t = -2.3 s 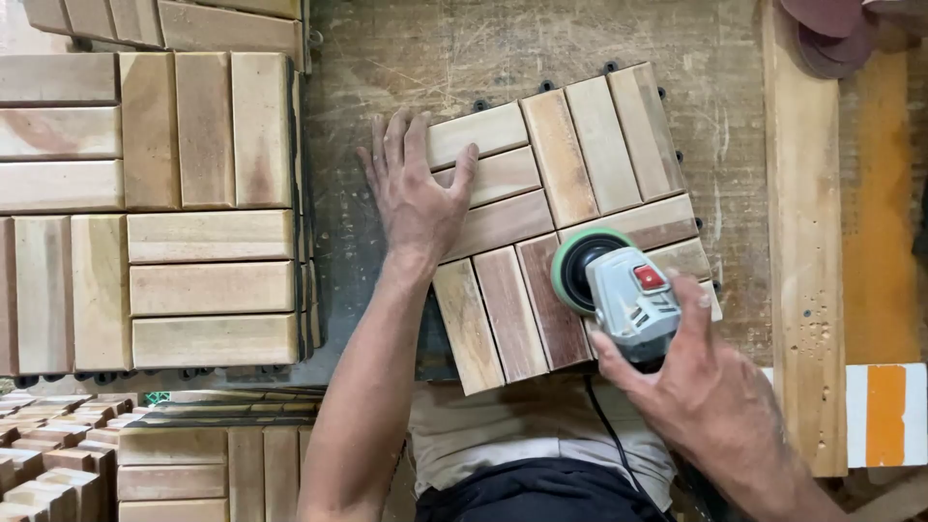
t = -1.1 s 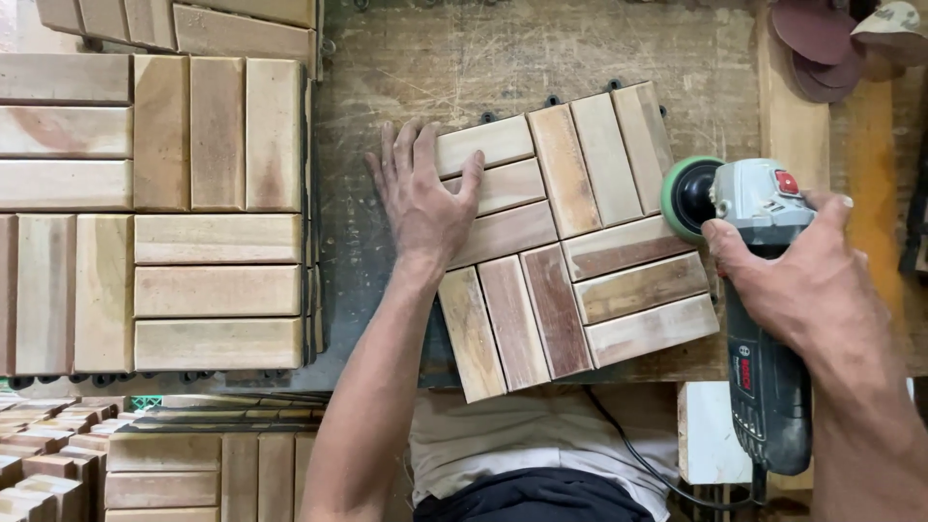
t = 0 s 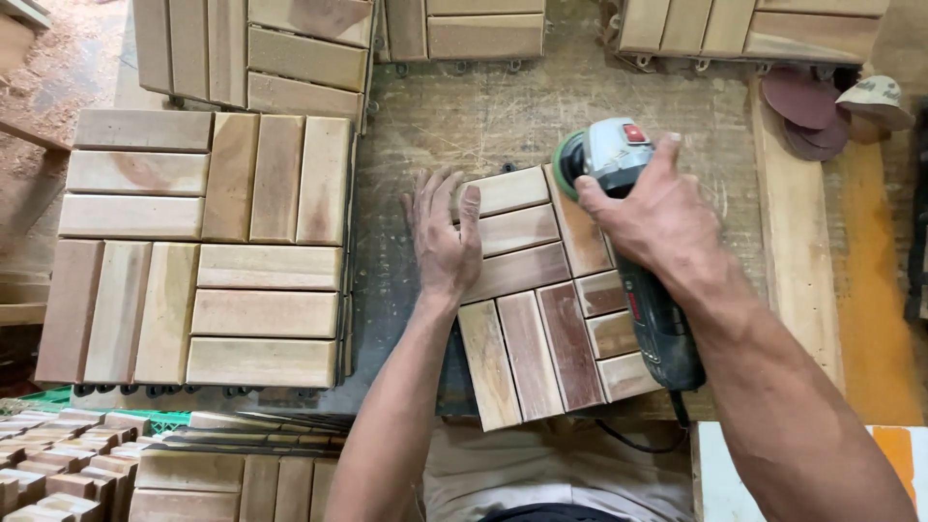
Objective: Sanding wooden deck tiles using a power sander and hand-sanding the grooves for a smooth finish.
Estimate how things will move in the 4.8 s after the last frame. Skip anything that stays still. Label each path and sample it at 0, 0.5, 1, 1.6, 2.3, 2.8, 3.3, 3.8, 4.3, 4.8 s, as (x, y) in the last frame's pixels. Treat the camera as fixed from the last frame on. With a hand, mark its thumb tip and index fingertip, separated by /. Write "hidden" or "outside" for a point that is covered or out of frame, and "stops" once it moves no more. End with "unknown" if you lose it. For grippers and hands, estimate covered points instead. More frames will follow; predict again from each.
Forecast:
angle grinder with sanding pad: (641, 246) (680, 274) (642, 240) (743, 229) (777, 328) (678, 327) (652, 311) (657, 259) (764, 264) (766, 274)
wooden deck tile: (571, 278) (571, 278) (571, 278) (571, 278) (567, 259) (575, 261) stops
left hand: (478, 190)/(464, 175) (475, 194)/(465, 177) (470, 190)/(457, 173) (474, 190)/(460, 176) (493, 156)/(476, 137) (511, 201)/(480, 167) (684, 395)/(634, 354) (690, 365)/(627, 304) (546, 245)/(483, 195) (548, 234)/(486, 186)
right hand: (581, 192)/(667, 148) (617, 224)/(681, 172) (575, 185)/(655, 128) (692, 160)/(774, 143) (823, 296)/(749, 275) (760, 284)/(670, 259) (720, 243)/(622, 234) (612, 236)/(639, 228) (728, 244)/(752, 219) (748, 260)/(757, 240)

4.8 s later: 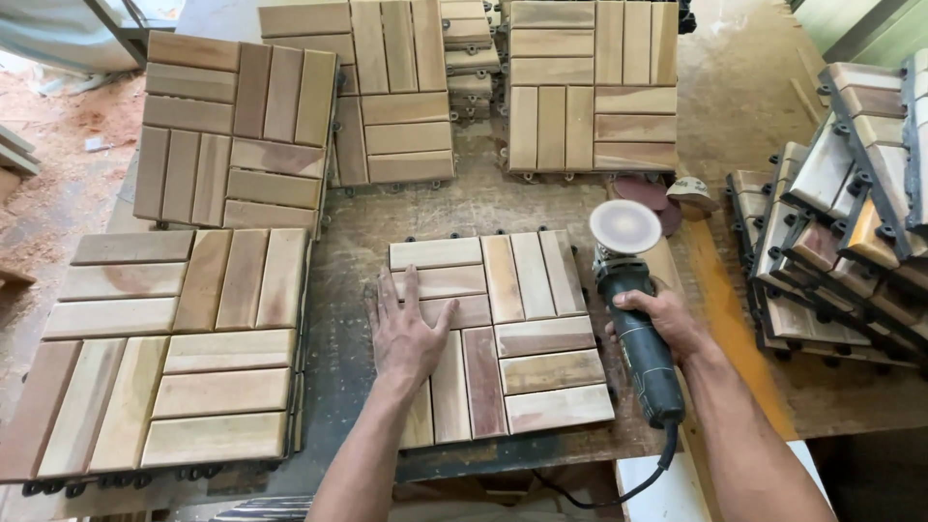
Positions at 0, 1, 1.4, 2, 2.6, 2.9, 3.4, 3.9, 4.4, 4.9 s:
angle grinder with sanding pad: (635, 319) (629, 322) (626, 327) (620, 306) stops
left hand: (461, 302)/(413, 271) (461, 305)/(415, 271) (461, 306)/(415, 270) (461, 304)/(413, 269) (455, 305)/(407, 271) (451, 305)/(407, 272) (456, 295)/(412, 263) (452, 293)/(409, 259) (470, 268)/(431, 240) (599, 187)/(594, 182)
right hand: (611, 306)/(620, 293) (601, 311)/(639, 276) (589, 328)/(623, 295) (610, 307)/(669, 281) (555, 327)/(563, 285) (532, 334)/(538, 333) (479, 279)/(499, 246) (582, 317)/(580, 302) (674, 219)/(669, 214) (690, 213)/(685, 215)

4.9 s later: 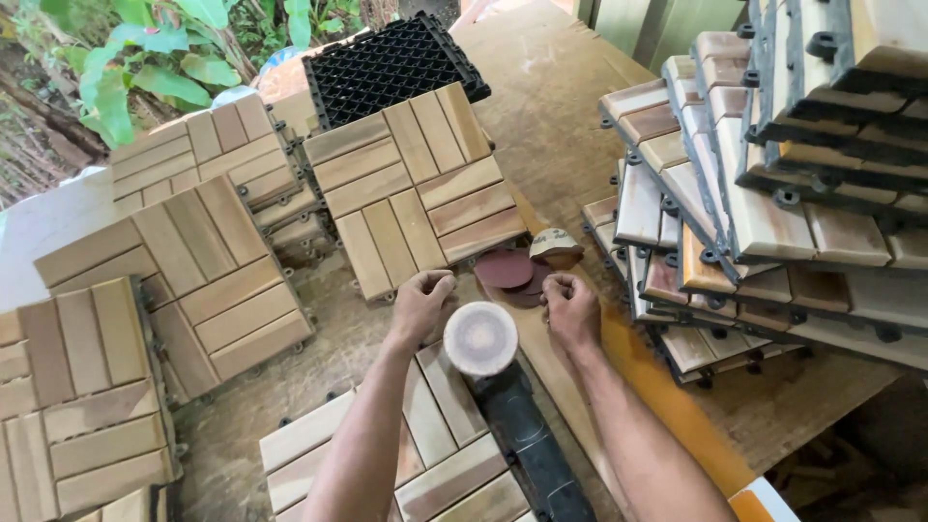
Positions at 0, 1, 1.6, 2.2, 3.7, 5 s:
worn folded sandpaper piece: (555, 244) (555, 244) (555, 244) (541, 251) (516, 267) (496, 236)
left hand: (460, 283)/(457, 275) (488, 283)/(470, 261) (484, 285)/(469, 261) (482, 285)/(472, 269) (413, 302)/(410, 300) (460, 230)/(455, 223)
right hand: (549, 282)/(549, 282) (520, 286)/(533, 265) (528, 281)/(540, 265) (543, 270)/(544, 259) (514, 289)/(515, 274) (512, 251)/(509, 237)

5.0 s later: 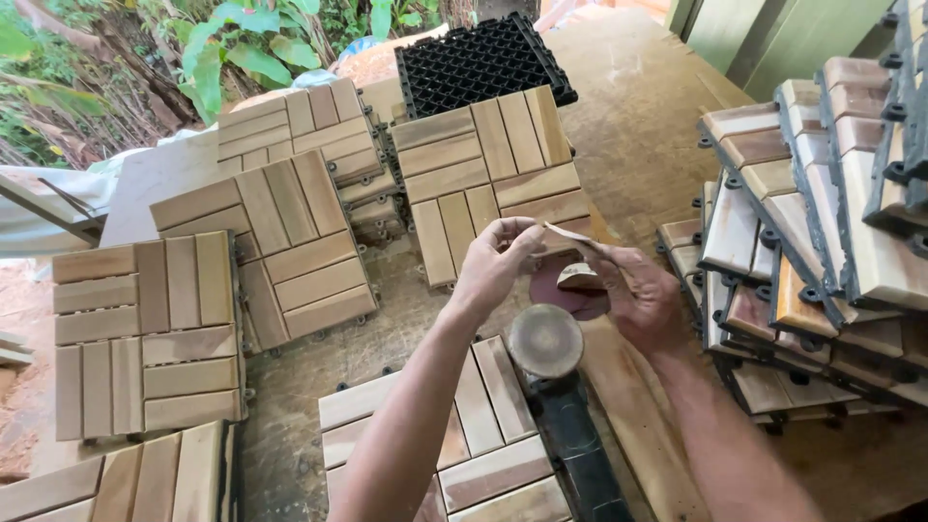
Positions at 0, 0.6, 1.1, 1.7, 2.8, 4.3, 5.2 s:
worn folded sandpaper piece: (576, 241) (453, 416) (399, 521) outside (427, 432) outside (409, 383)
left hand: (542, 230)/(535, 222) (450, 412)/(450, 395) outside outside (394, 461)/(366, 438) (399, 425)/(356, 397) (396, 430)/(356, 405)
right hand: (595, 257)/(592, 243) (480, 433)/(477, 393) outside/(419, 512) outside/(415, 513) (426, 430)/(440, 426) outside (400, 375)/(416, 376)

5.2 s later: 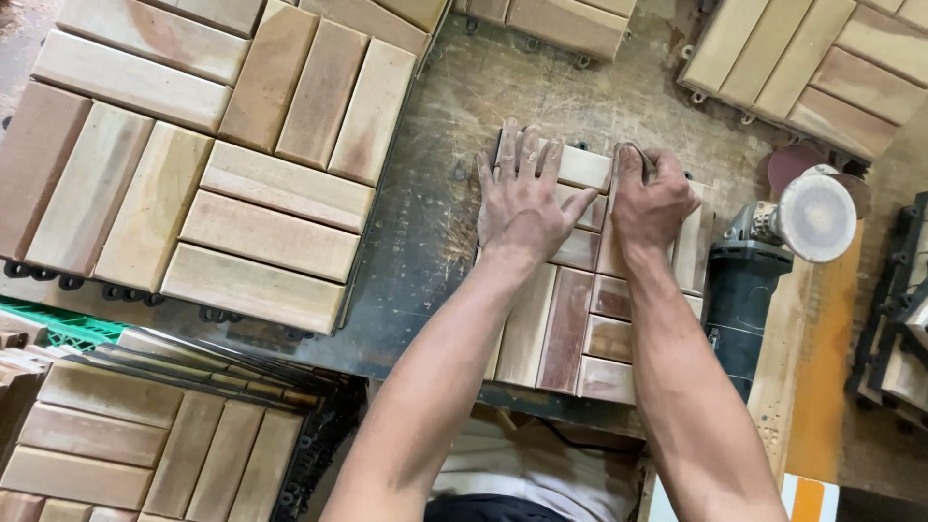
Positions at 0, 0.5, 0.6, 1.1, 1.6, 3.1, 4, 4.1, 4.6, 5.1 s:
worn folded sandpaper piece: (632, 162) (618, 247) (612, 269) (594, 360) (618, 363) (585, 415) (623, 210) (621, 232) (600, 359) (607, 409)
right hand: (626, 148)/(632, 160) (606, 230)/(617, 248) (603, 255)/(613, 272) (587, 360)/(592, 364) (638, 347)/(630, 351) (575, 413)/(593, 406) (630, 177)/(636, 194) (624, 207)/(630, 219) (597, 342)/(605, 352) (605, 397)/(611, 395)

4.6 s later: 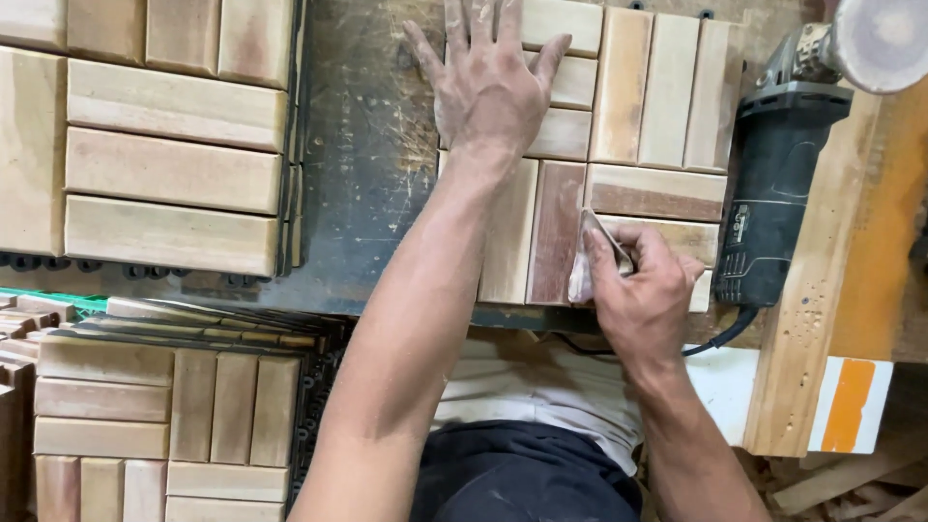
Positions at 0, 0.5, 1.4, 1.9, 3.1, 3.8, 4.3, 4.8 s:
worn folded sandpaper piece: (596, 254) (607, 309) (605, 200) (600, 211) (607, 164) (590, 89) (624, 63) (619, 23)
left hand: (568, 39)/outside (565, 42)/outside (561, 42)/outside (556, 38)/outside (558, 32)/outside (574, 58)/(567, 73) (591, 56)/(573, 26) (570, 52)/(561, 35)
right hand: (590, 235)/(602, 245) (602, 297)/(612, 294) (594, 182)/(613, 181) (582, 198)/(596, 188) (586, 190)/(611, 143) (563, 126)/(570, 100) (617, 13)/(616, 41) (607, 1)/(617, 19)

